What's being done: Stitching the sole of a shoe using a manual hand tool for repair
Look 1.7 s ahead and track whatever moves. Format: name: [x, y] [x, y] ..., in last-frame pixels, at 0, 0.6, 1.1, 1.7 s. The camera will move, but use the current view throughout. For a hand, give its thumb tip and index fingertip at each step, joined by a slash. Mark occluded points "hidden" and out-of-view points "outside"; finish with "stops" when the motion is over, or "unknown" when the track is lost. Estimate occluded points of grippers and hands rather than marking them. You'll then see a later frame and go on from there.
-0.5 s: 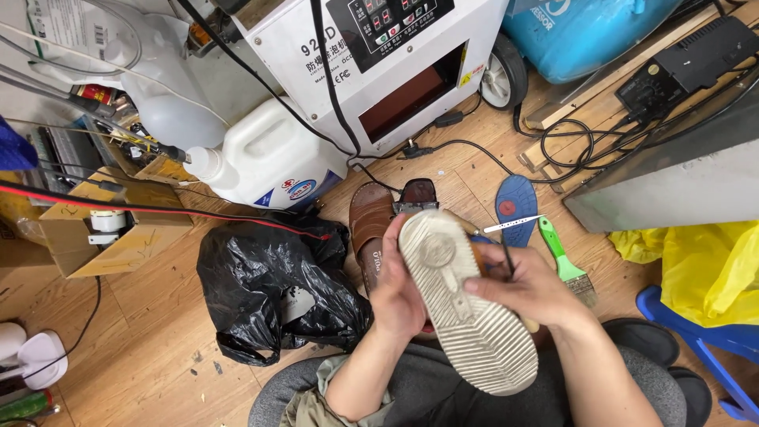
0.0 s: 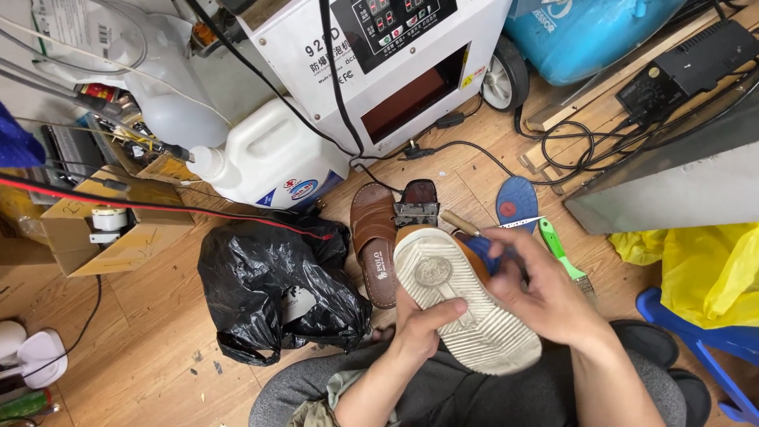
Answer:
tan shoe with white ribbed sole: [465, 299] [440, 287] [437, 285] [432, 285]
metal-tipped stitching awl: [521, 269] [468, 293] [471, 298] [476, 292]
left hand: [458, 311]/[455, 270] [455, 303]/[441, 271] [458, 304]/[443, 272] [454, 301]/[437, 271]
right hand: [495, 285]/[484, 244] [482, 309]/[475, 295] [483, 311]/[476, 304] [489, 299]/[483, 287]

